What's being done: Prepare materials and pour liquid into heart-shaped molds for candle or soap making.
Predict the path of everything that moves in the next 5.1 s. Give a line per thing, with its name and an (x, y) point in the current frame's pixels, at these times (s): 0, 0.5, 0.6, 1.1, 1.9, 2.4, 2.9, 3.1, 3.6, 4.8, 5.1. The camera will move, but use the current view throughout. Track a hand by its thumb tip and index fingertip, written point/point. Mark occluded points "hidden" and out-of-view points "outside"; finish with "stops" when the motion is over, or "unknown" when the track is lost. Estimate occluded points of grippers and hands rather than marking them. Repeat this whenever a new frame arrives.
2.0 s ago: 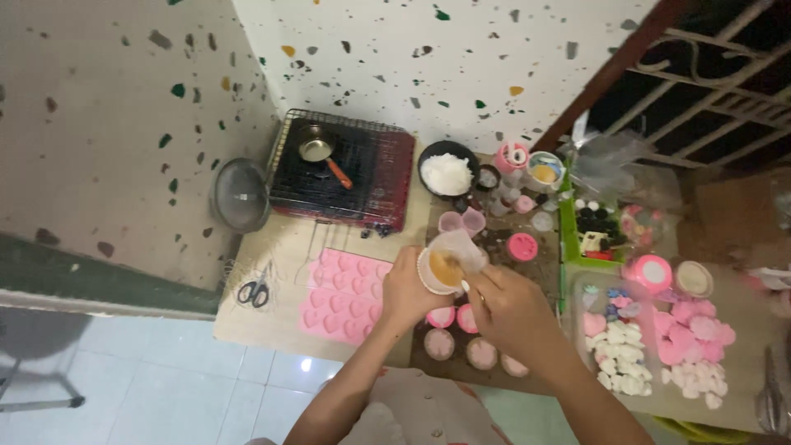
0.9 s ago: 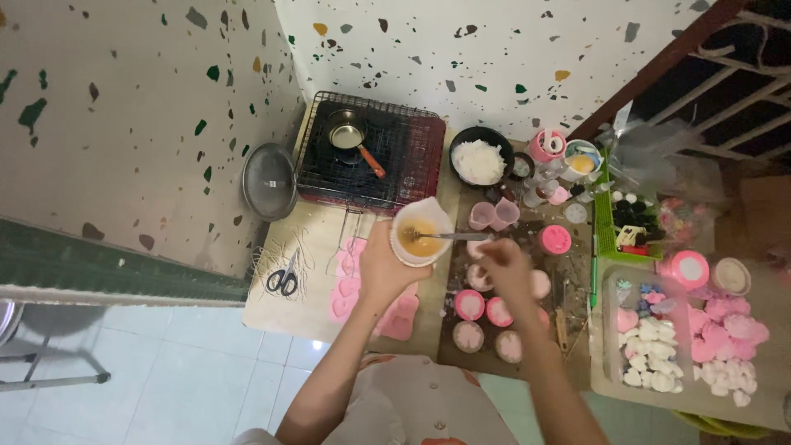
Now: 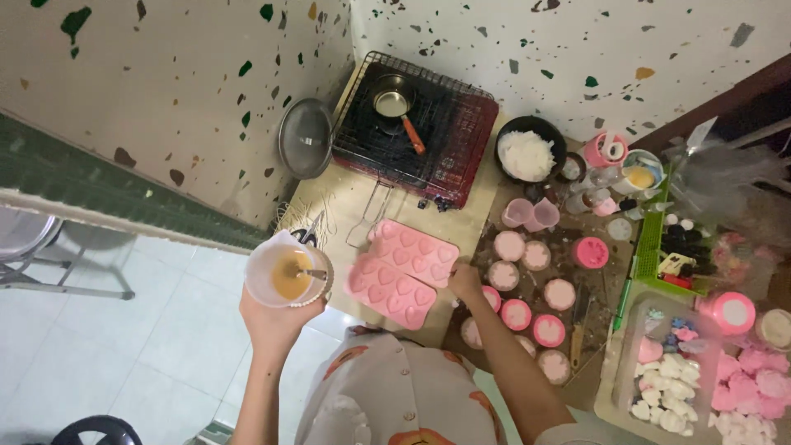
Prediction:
translucent plastic pouring cup: (285, 271) (289, 272) (289, 273) (294, 276) (298, 291) (350, 282) (498, 263) (525, 271) (548, 285) (508, 270) (508, 269)
metal spoon: (311, 273) (314, 274) (315, 273) (318, 276) (322, 291) (383, 291) (532, 277) (552, 285) (570, 310) (523, 300) (533, 287)
pink silicone heart mold: (391, 292) (390, 297) (394, 297) (391, 303) (388, 303) (402, 316) stops
left hand: (323, 295)/(287, 260) (325, 294)/(290, 260) (326, 294)/(292, 260) (330, 298)/(295, 262) (331, 311)/(291, 276) (371, 307)/(338, 264) (495, 298)/(484, 250) (521, 306)/(516, 257) (537, 318)/(539, 266) (503, 306)/(485, 260) (505, 306)/(486, 261)
right hand: (449, 275)/(448, 272) (425, 311)/(425, 314) (430, 310)/(429, 313) (427, 290)/(432, 290) (398, 288)/(394, 257) (437, 272)/(437, 264) (544, 297)/(546, 283) (559, 302)/(563, 284) (574, 325)/(579, 310) (530, 319)/(531, 307) (534, 318)/(533, 303)

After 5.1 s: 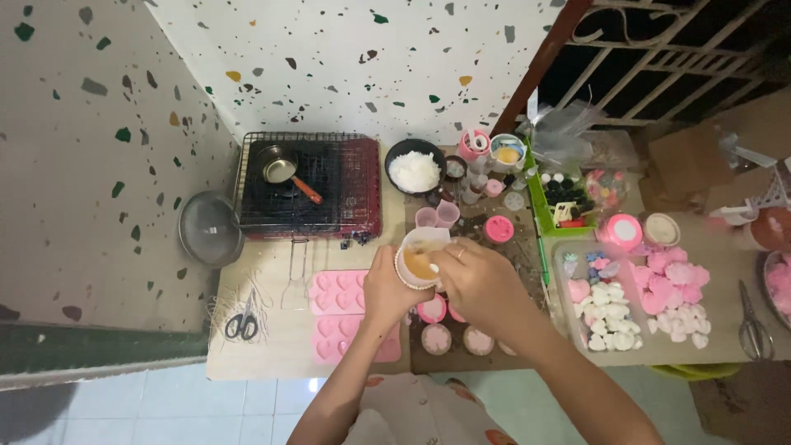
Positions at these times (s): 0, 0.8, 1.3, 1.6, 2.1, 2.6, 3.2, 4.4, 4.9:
translucent plastic pouring cup: (423, 258) (424, 261) (425, 259) (424, 259) (422, 259) (418, 257) (427, 256) (364, 270) (363, 267)
metal spoon: (428, 260) (431, 276) (431, 272) (430, 257) (429, 254) (428, 253) (434, 263) (370, 292) (368, 287)
round pale pink mold: hidden hidden hidden hidden hidden hidden hidden (475, 278) (495, 256)
left hand: (434, 290)/(403, 260) (433, 290)/(405, 256) (435, 288)/(404, 258) (435, 289)/(405, 255) (433, 289)/(405, 255) (432, 288)/(405, 252) (442, 283)/(414, 245) (393, 294)/(361, 264) (392, 289)/(358, 260)
right hand: (439, 283)/(433, 272) (442, 281)/(434, 267) (442, 278)/(436, 267) (442, 272)/(435, 260) (440, 270)/(430, 258) (435, 269)/(428, 257) (447, 266)/(440, 257) (476, 277)/(490, 265) (500, 256)/(500, 246)

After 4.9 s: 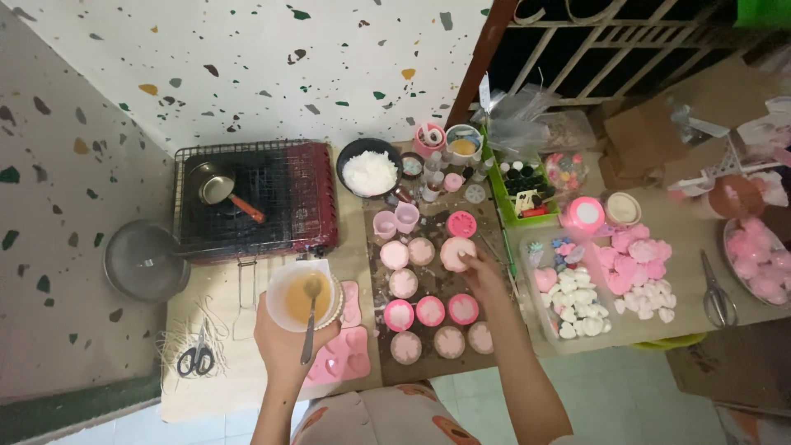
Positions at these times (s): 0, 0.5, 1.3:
translucent plastic pouring cup: (303, 297) (291, 308) (286, 314)
metal spoon: (310, 319) (300, 332) (297, 338)
round pale pink mold: (459, 255) (453, 273) (456, 271)
left hand: (336, 318)/(297, 289) (327, 329)/(288, 299) (320, 330)/(278, 308)
right hand: (463, 254)/(463, 243) (455, 268)/(460, 261) (409, 256)/(414, 244)

